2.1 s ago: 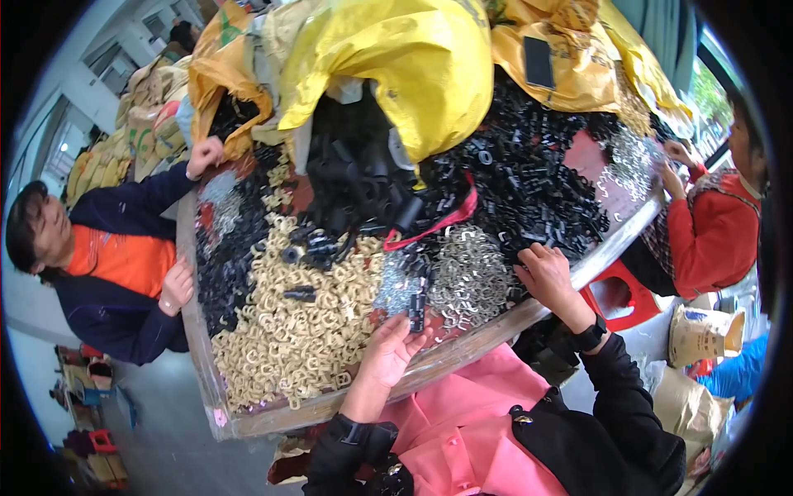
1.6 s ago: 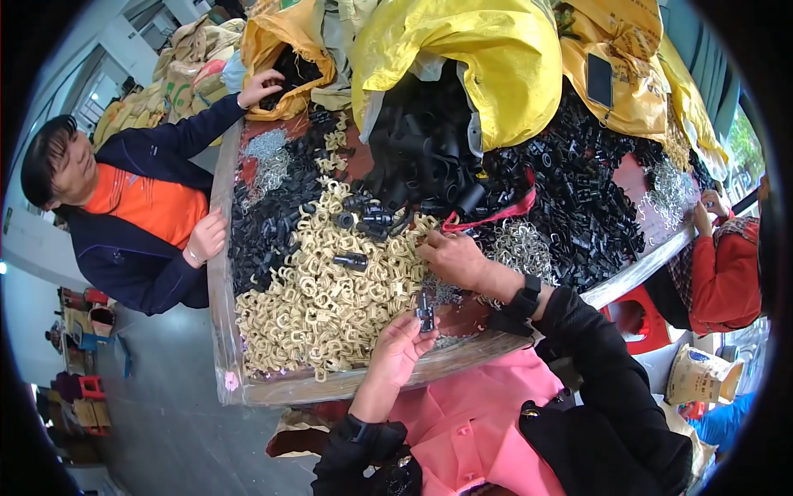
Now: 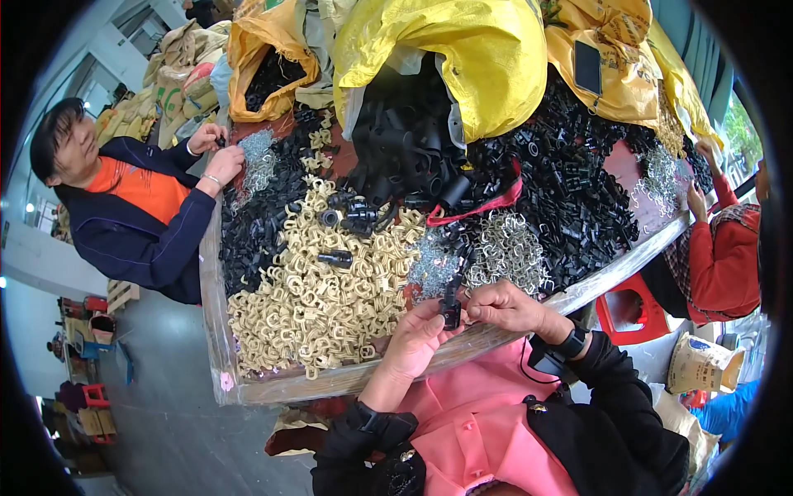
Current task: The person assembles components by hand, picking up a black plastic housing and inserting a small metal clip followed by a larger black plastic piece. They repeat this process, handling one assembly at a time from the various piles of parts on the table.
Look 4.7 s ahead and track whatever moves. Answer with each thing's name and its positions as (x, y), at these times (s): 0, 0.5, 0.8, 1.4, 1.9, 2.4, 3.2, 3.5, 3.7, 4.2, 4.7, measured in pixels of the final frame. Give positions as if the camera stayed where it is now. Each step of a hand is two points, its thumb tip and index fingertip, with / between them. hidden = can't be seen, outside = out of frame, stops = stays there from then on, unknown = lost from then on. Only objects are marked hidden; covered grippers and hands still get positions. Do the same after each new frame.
black plastic housing: (451, 310) (450, 307) (457, 311) (463, 307) (453, 306) (413, 317) (398, 306) (420, 304) (437, 331) (448, 347) (453, 304)
beige plastic clip: hidden hidden hidden hidden hidden hidden (417, 311) (436, 302) (447, 319) (450, 344) (453, 312)
left hand: (438, 316)/(452, 299) (439, 318)/(452, 299) (444, 321)/(454, 304) (451, 318)/(461, 307) (445, 316)/(451, 304) (407, 329)/(415, 317) (391, 316)/(406, 303) (408, 316)/(420, 305) (417, 326)/(434, 322) (430, 337)/(450, 336) (445, 316)/(453, 303)
right hand: (473, 314)/(473, 321) (471, 309)/(475, 315) (471, 320)/(477, 319) (473, 324)/(478, 316) (566, 240)/(570, 231) (424, 284)/(422, 277) (429, 314)/(427, 305) (447, 300)/(441, 294) (458, 322)/(448, 306) (462, 350)/(448, 338) (577, 236)/(579, 227)

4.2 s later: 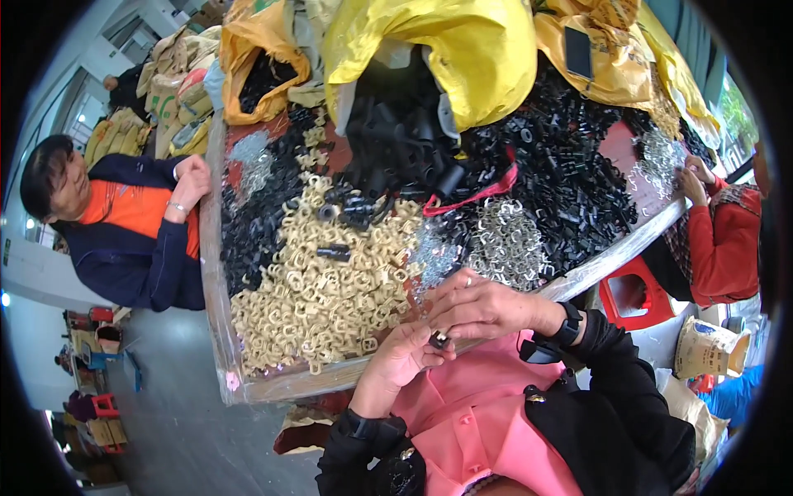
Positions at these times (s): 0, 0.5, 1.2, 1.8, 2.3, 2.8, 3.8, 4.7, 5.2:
black plastic housing: (439, 339) (443, 296) (438, 299) (425, 305) (429, 314) (412, 313) (413, 329) hidden hidden
large black plastic sleeve: (450, 181) (450, 181) (450, 181) (450, 181) (450, 181) (450, 186) (445, 326) (455, 338) (456, 363)
beige plastic clip: (441, 336) (443, 304) (440, 310) (425, 314) hidden hidden hidden hidden hidden
small black plastic piece: hidden hidden (504, 261) (428, 295) hidden hidden hidden hidden hidden
left hand: (421, 330)/(442, 327) (436, 309)/(443, 295) (435, 315)/(437, 299) (424, 321)/(424, 299) (417, 312)/(429, 301) (397, 319)/(408, 307) (418, 334)/(422, 316) (433, 331)/(428, 297) (411, 286)/(434, 265)
right hand: (452, 341)/(437, 329) (566, 221)/(568, 212) (509, 261)/(508, 267) (438, 322)/(442, 323) (442, 309)/(433, 297) (456, 195)/(448, 172) (453, 348)/(417, 320) (458, 370)/(420, 329) (455, 382)/(433, 365)

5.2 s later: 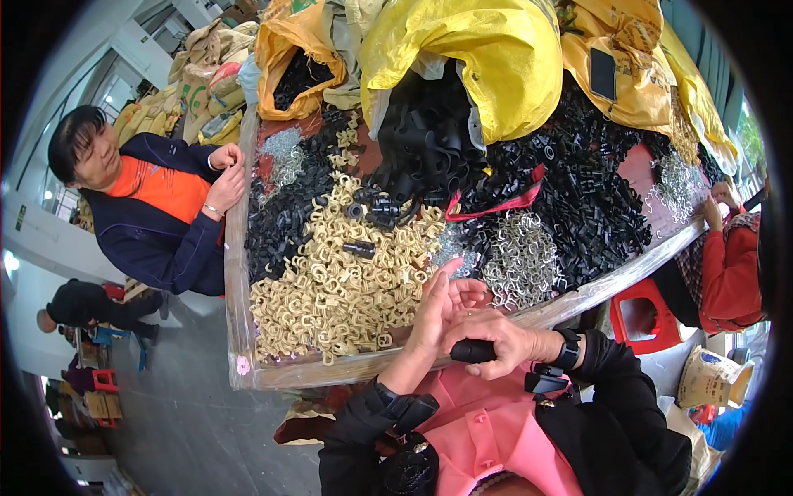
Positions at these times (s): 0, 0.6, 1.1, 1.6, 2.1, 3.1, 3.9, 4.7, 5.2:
black plastic housing: (359, 248) (359, 248) (359, 248) (356, 241) (405, 303) (440, 292) (438, 290) (447, 296) (440, 290)
large black plastic sleeve: (473, 351) (583, 332) hidden hidden hidden hidden hidden hidden hidden
left hand: (440, 273)/(461, 259) (458, 267)/(460, 255) (408, 254)/(398, 236) (366, 247)/(364, 234) (392, 305)/(397, 300) (455, 289)/(453, 285) (457, 287)/(455, 290) (462, 288)/(457, 287) (456, 284)/(454, 285)
right hand: (471, 367)/(452, 349) (581, 348)/(570, 331) (520, 252)/(518, 244) (508, 274)/(505, 266) (469, 290)/(473, 288) (466, 286)/(468, 293) (467, 284)/(466, 290) (465, 280)/(463, 291) (462, 287)/(459, 290)

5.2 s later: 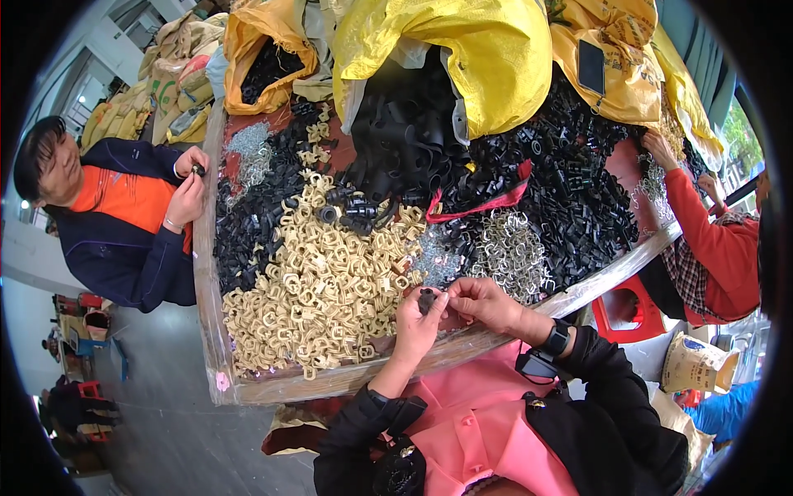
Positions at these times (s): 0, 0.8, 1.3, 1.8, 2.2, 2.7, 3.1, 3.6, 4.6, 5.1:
black plastic housing: (426, 301) (420, 300) (439, 307) (444, 314) (441, 316) (452, 317) (462, 321) (462, 325) (470, 313) (474, 306)
left hand: (445, 297)/(442, 298) (441, 294)/(436, 293) (456, 301)/(453, 302) (461, 307)/(461, 315) (459, 312)/(460, 317) (452, 314)/(461, 307) (449, 319)/(459, 307) (454, 324)/(465, 317) (458, 322)/(466, 313) (464, 317)/(471, 308)
right hand: (451, 301)/(448, 303) (456, 299)/(458, 296) (465, 308)/(464, 307) (475, 323)/(475, 317) (471, 323)/(474, 319) (476, 317)/(479, 313) (475, 329)/(475, 321) (472, 334)/(470, 327) (521, 271)/(521, 266) (520, 259)/(522, 251)

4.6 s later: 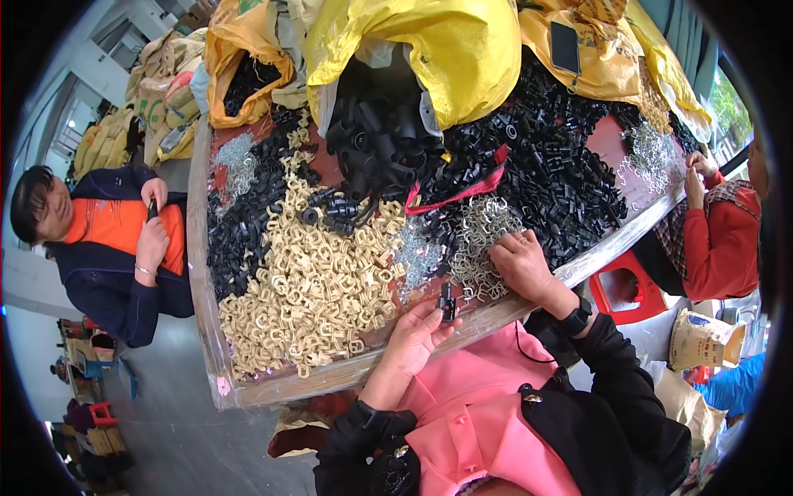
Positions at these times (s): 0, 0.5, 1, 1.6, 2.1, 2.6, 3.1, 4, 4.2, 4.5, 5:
black plastic housing: (447, 303) (450, 295) (447, 292) (441, 292) (448, 297) (454, 310) (457, 309) (397, 308) (384, 315) (372, 325) (387, 313)
left hand: (436, 311)/(445, 303) (440, 306)/(448, 297) (434, 308)/(444, 289) (428, 304)/(442, 283) (437, 309)/(447, 294) (446, 322)/(454, 307) (452, 321)/(459, 308) (392, 320)/(398, 310) (380, 327)/(385, 317) (368, 338)/(369, 326) (386, 328)/(390, 314)
right hand: (498, 257)/(497, 252) (495, 245)/(496, 237) (460, 283)/(459, 280) (460, 291)/(456, 296) (463, 292)/(468, 298) (467, 322)/(474, 317) (466, 324)/(471, 311) (521, 215)/(524, 209) (433, 272)/(432, 267) (386, 289)/(386, 283) (413, 323)/(405, 310)

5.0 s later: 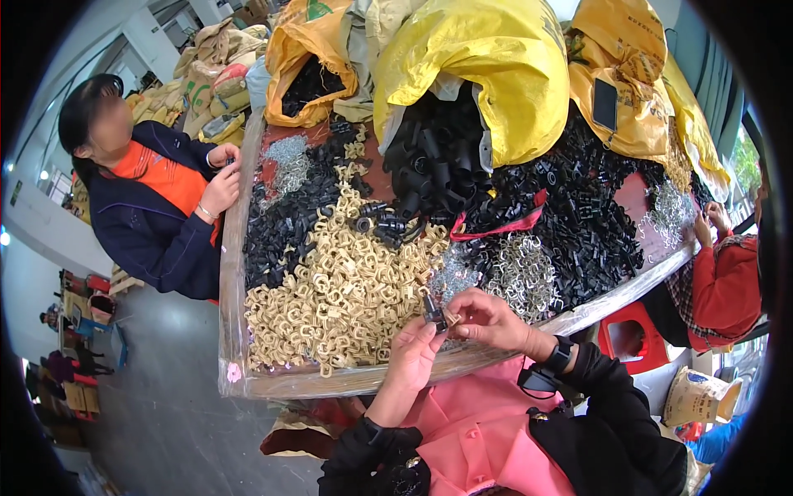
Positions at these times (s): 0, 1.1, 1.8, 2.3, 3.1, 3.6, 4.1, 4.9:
black plastic housing: (434, 312) (454, 317) (470, 310) (467, 313) (411, 315) (406, 308) (447, 327) hidden
large black plastic sleeve: hidden hidden hidden hidden hidden (446, 271) (483, 322) (484, 334)
beige plastic clip: (451, 319) (454, 326) (471, 320) hidden hidden hidden hidden hidden
small black plastic piece: hidden hidden (538, 283) (467, 303) hidden hidden hidden hidden
left hand: (431, 326)/(436, 313) (446, 327)/(454, 322) (466, 321)/(471, 311) (462, 319)/(466, 311) (401, 321)/(409, 310) (391, 316)/(397, 302) (448, 328)/(452, 314) (461, 329)/(459, 307)
right hand: (458, 322)/(452, 310) (507, 304)/(511, 295) (544, 283)/(540, 276) (475, 323)/(474, 307) (413, 190)/(411, 170) (473, 282)/(457, 257) (507, 336)/(491, 306) (489, 360)/(467, 313)

